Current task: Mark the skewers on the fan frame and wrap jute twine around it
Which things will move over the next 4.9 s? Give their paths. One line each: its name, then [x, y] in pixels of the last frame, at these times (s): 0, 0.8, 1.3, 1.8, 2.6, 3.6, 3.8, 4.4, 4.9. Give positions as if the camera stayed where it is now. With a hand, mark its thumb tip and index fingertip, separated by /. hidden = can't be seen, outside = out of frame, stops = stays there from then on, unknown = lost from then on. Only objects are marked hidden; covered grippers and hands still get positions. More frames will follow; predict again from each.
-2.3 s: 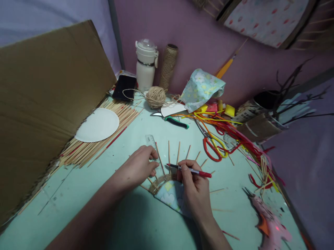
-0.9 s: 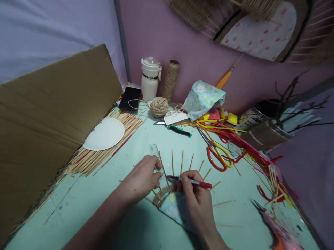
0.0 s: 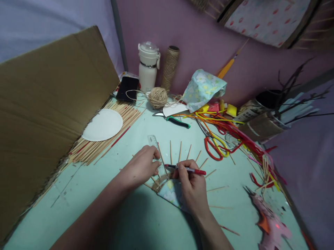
red marker pen: [185, 169] [185, 169] [185, 169] [185, 169] [185, 169] [210, 179] [232, 200] [276, 226] [219, 196]
left hand: [157, 161]/[158, 159] [158, 162]/[158, 160] [157, 162]/[158, 160] [156, 162]/[158, 160] [157, 162]/[158, 160] [153, 140]/[153, 134] [150, 138]/[151, 133] stops
right hand: [180, 164]/[177, 172] [180, 164]/[177, 173] [180, 164]/[178, 172] [180, 164]/[177, 172] [180, 165]/[177, 172] [203, 171]/[195, 165] [221, 189]/[214, 181] [262, 217]/[254, 207] [210, 191]/[204, 188]

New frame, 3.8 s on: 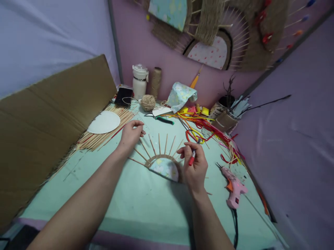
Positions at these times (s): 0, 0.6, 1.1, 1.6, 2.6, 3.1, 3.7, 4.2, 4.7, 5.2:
red marker pen: [194, 153] [232, 180] [189, 157] [183, 144] [187, 144] [192, 144] [173, 163] [186, 151] [172, 158] [179, 151]
clear plastic ruler: [142, 140] [142, 138] [143, 137] [152, 138] [150, 125] [152, 126] [156, 133] [159, 134] [160, 136] [159, 138]
semicircular fan frame with skewers: [164, 164] [164, 164] [164, 164] [164, 164] [164, 164] [164, 164] [159, 163] [159, 159] [155, 161] [156, 162]
left hand: [143, 128]/[143, 125] [142, 127]/[142, 124] [142, 127]/[143, 124] [150, 133]/[150, 132] [151, 135]/[154, 135] [153, 136]/[156, 136] [153, 133]/[156, 132] [158, 136]/[160, 137] [158, 136]/[160, 135] [157, 139]/[158, 136]
right hand: [187, 148]/[185, 146] [222, 175]/[220, 172] [183, 154]/[180, 154] [176, 142]/[174, 142] [181, 142]/[178, 141] [184, 140]/[182, 139] [169, 177]/[162, 156] [175, 156]/[175, 150] [167, 167]/[162, 155] [176, 147]/[170, 145]

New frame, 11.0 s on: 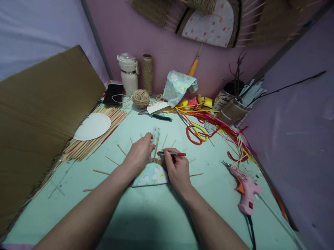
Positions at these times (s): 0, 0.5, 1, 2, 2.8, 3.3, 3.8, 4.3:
red marker pen: [172, 153] [172, 153] [172, 153] [160, 168] [171, 157] stops
clear plastic ruler: [154, 143] [155, 143] [155, 143] [127, 117] [151, 139] [153, 141] stops
left hand: [153, 145]/[153, 139] [153, 145]/[153, 139] [153, 145]/[154, 139] [128, 121]/[122, 118] [151, 139]/[150, 133] [152, 142]/[152, 135] stops
right hand: [167, 151]/[162, 153] [167, 151]/[162, 153] [167, 151]/[162, 153] [150, 191]/[150, 163] [166, 156]/[162, 152] stops

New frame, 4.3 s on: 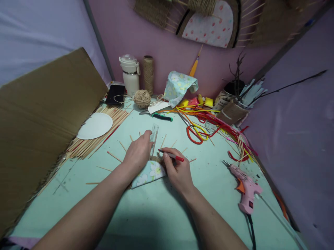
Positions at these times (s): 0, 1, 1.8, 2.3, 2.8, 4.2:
clear plastic ruler: [153, 141] [153, 141] [153, 141] [153, 142] [153, 141] [86, 101]
left hand: [151, 142]/[151, 135] [151, 143]/[151, 137] [151, 142]/[152, 138] [151, 142]/[152, 138] [151, 143]/[152, 138] [90, 109]/[86, 112]
right hand: [166, 154]/[161, 151] [164, 151]/[159, 149] [165, 150]/[160, 150] [165, 150]/[160, 150] [166, 150]/[161, 150] [166, 157]/[166, 159]

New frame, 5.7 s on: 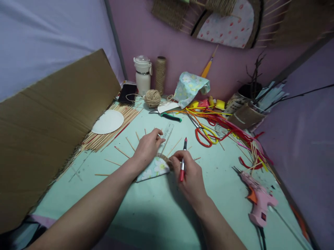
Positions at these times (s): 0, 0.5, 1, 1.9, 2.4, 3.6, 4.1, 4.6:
red marker pen: [183, 160] [180, 161] [181, 160] [179, 156] stops
right hand: [172, 158]/[171, 160] [174, 157]/[170, 150] [175, 155]/[170, 150] [174, 151]/[171, 153] stops

